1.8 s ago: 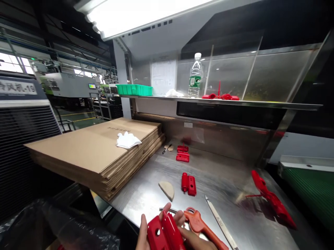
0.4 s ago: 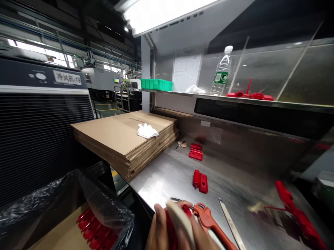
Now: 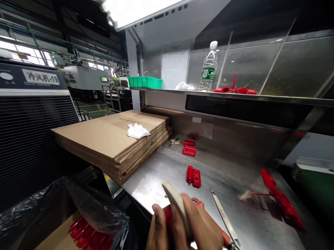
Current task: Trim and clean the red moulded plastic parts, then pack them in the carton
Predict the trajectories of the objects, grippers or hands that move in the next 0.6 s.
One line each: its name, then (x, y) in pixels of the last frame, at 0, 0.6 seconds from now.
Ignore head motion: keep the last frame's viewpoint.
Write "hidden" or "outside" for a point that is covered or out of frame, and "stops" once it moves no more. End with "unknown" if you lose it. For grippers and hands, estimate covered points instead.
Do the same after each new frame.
red moulded plastic part: (165, 224) (163, 215)

